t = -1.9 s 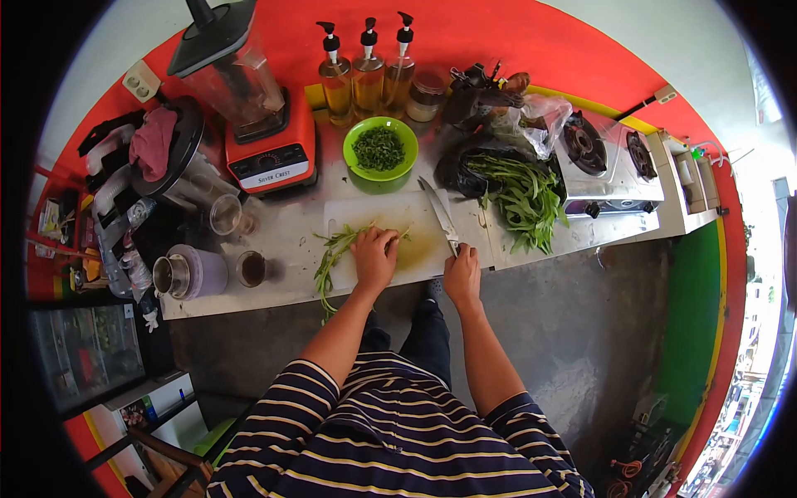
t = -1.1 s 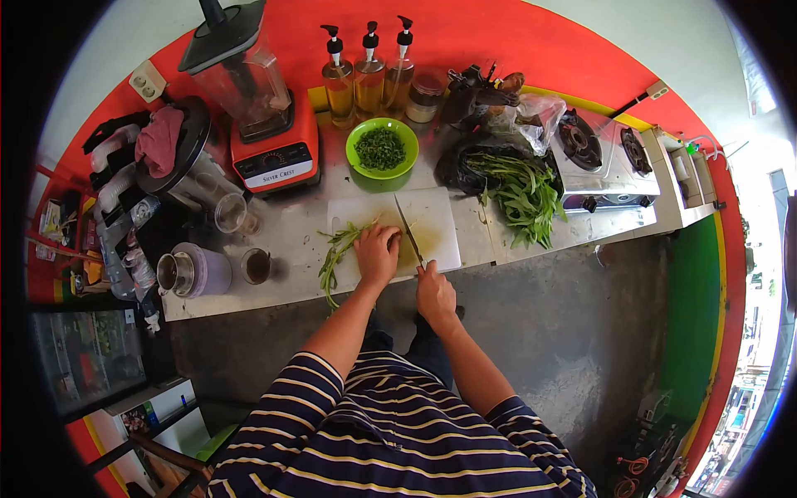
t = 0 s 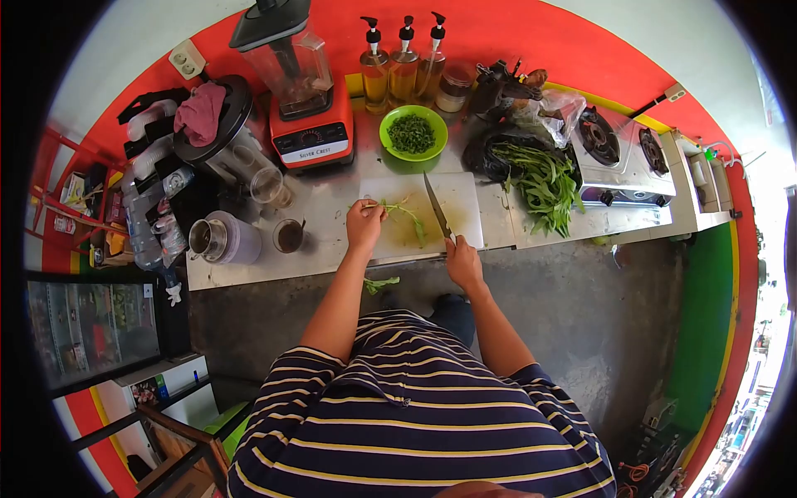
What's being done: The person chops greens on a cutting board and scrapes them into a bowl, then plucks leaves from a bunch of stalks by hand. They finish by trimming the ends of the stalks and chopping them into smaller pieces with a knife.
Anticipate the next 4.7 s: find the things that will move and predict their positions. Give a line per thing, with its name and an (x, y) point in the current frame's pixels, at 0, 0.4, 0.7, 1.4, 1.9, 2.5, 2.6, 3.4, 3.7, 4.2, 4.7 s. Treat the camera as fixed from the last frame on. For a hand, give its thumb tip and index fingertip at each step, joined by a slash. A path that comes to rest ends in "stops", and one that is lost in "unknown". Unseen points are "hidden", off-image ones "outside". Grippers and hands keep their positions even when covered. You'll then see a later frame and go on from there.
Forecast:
kitchen knife: (438, 212) (433, 211) (430, 216) (467, 220) (481, 232) (436, 221) (431, 220) (416, 214) (428, 211) (417, 249) (433, 215)
leafy green stalks: (377, 222) (365, 227) (367, 228) (367, 228) (360, 235) (365, 227) (365, 227) (376, 247) (373, 230) (360, 224) (366, 254)
left hand: (381, 202)/(379, 202) (398, 225)/(394, 226) (400, 229)/(395, 229) (425, 222)/(428, 210) (396, 223)/(397, 218) (397, 217)/(396, 209) (401, 218)/(401, 209) (399, 204)/(395, 197) (387, 181)/(385, 180) (360, 177)/(360, 181) (360, 222)/(353, 215)
right hand: (447, 236)/(455, 242) (439, 237)/(448, 245) (435, 244)/(446, 250) (467, 246)/(474, 255) (483, 258)/(486, 271) (451, 249)/(459, 255) (445, 245)/(455, 251) (427, 240)/(439, 243) (436, 238)/(445, 242) (436, 261)/(440, 258) (444, 241)/(451, 242)

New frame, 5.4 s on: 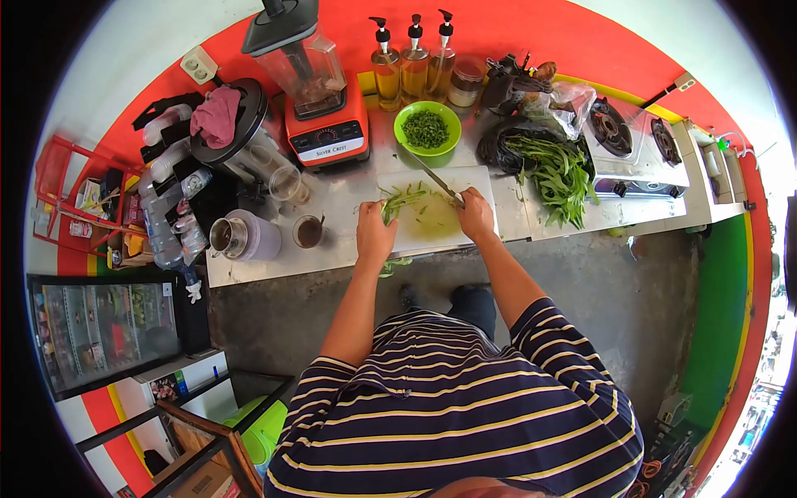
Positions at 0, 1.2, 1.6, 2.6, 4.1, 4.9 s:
kitchen knife: (437, 179) (462, 103) (471, 103) (440, 206) (476, 131) (404, 156)
leafy green stalks: (389, 224) (419, 179) (414, 156) (338, 220) (459, 212) (434, 220)
left hand: (396, 218)/(384, 198) (424, 171)/(421, 167) (415, 155)/(411, 146) (328, 194)/(343, 180) (452, 196)/(460, 200) (424, 181)/(424, 180)
right hand: (458, 201)/(460, 196) (491, 116)/(486, 105) (496, 118)/(494, 108) (447, 218)/(450, 211) (470, 183)/(472, 195) (436, 189)/(440, 153)

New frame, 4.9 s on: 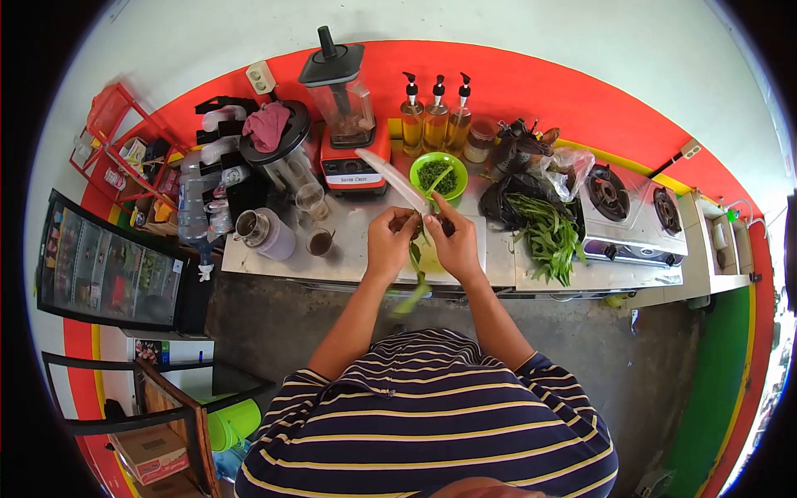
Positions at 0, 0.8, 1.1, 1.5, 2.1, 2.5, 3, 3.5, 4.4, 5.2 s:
kitchen knife: (403, 189) (384, 167) (372, 173) (407, 204) (391, 198) (415, 189) (431, 184) (380, 216) (398, 212) (390, 206)
leafy green stalks: (417, 243) (408, 249) (400, 248) (352, 261) (356, 256) (395, 216) (403, 201) (384, 207) (335, 234) (369, 218)
left hand: (416, 212)/(417, 212) (398, 210)/(399, 213) (387, 218)/(388, 221) (341, 238)/(343, 238) (352, 246)/(349, 237) (397, 225)/(397, 216) (412, 223)/(417, 220) (398, 224)/(400, 223) (352, 251)/(353, 249) (381, 251)/(382, 233)
right hand: (423, 219)/(432, 192) (404, 201)/(407, 184) (394, 202)/(400, 183) (408, 210)/(411, 212) (393, 222)/(397, 229) (409, 233)/(411, 228) (421, 228)/(418, 227) (409, 237)/(406, 218) (407, 223)/(405, 218) (408, 216)/(397, 223)

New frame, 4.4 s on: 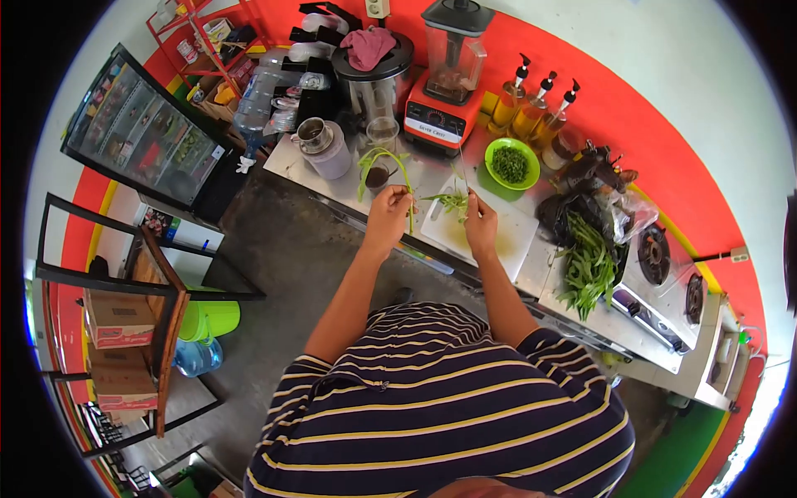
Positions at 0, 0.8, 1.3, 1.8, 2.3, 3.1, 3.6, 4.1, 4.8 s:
kitchen knife: (466, 178) (467, 168) (491, 162) (472, 151) (459, 155) (511, 176) (512, 185) (475, 161) (482, 168)
leafy green stalks: (401, 172) (442, 170) (477, 182) (471, 162) (469, 163) (512, 180) (514, 190) (487, 174) (450, 171)
left hand: (411, 195)/(413, 193) (440, 206)/(447, 190) (467, 204)/(476, 188) (468, 194)/(474, 185) (460, 184)/(465, 179) (500, 198)/(503, 197) (501, 204)/(503, 204) (474, 182)/(477, 183) (448, 176)/(448, 183)
right hand: (471, 192)/(469, 187) (480, 184)/(465, 187) (494, 182)/(478, 171) (477, 184)/(479, 166) (467, 192)/(471, 169) (510, 204)/(512, 183) (511, 211)/(510, 191) (477, 195)/(485, 176) (481, 194)/(490, 183)

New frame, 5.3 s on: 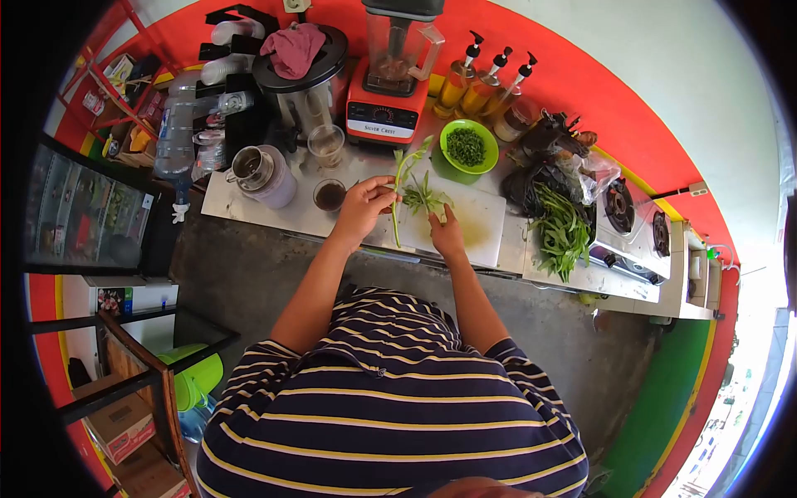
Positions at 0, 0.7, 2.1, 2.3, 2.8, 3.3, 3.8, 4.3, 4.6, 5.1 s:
kitchen knife: (432, 199) (455, 191) (443, 181) (435, 186) (446, 179) (436, 196) (468, 197) (459, 187) (455, 187) (450, 177)
leafy green stalks: (398, 183) (419, 160) (438, 180) (430, 183) (409, 193) (366, 187) (414, 172) (473, 192) (459, 191) (440, 201)
left hand: (394, 188)/(398, 180) (418, 192)/(421, 191) (450, 220)/(447, 213) (452, 222)/(447, 216) (409, 213)/(407, 209) (383, 207)/(387, 207) (437, 196)/(443, 200) (470, 218)/(467, 220) (469, 217)/(465, 223) (446, 209)/(447, 215)
right hand: (431, 211)/(444, 199) (465, 218)/(466, 196) (455, 221)/(456, 196) (450, 221)/(455, 197) (452, 203)/(451, 193) (437, 204)/(441, 197) (485, 209)/(475, 190) (482, 224)/(480, 198) (476, 224)/(473, 200) (465, 212)/(468, 192)

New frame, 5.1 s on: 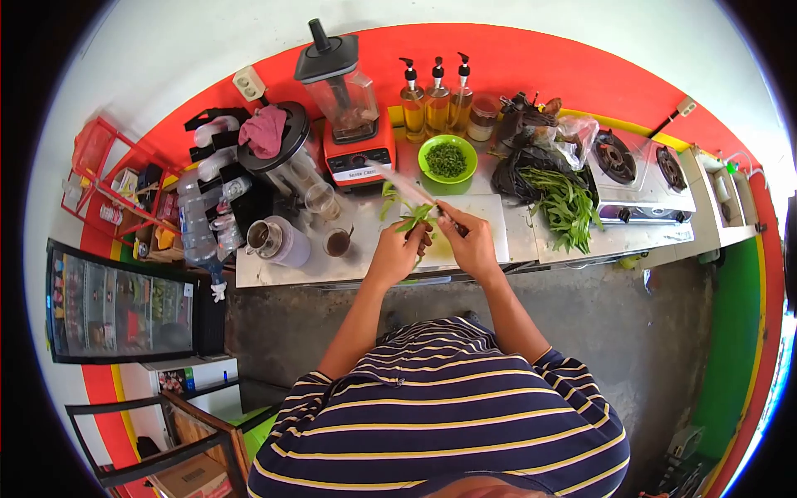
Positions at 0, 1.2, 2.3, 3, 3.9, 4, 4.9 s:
kitchen knife: (415, 194) (466, 191) (481, 185) (450, 219) (445, 220) (456, 214) (501, 230)
leafy green stalks: (415, 218) (347, 233) (484, 205) (400, 238) (373, 252) (385, 239) (468, 236)
left hand: (423, 223)/(427, 228) (343, 247)/(348, 241) (472, 217)/(473, 210) (399, 239)/(398, 233) (373, 256)/(378, 255) (386, 246)/(391, 246) (457, 237)/(458, 234)
right hand: (437, 219)/(436, 202) (475, 200)/(466, 209) (497, 217)/(483, 196) (456, 224)/(454, 231) (455, 228)/(454, 235) (464, 229)/(463, 233) (512, 257)/(510, 247)

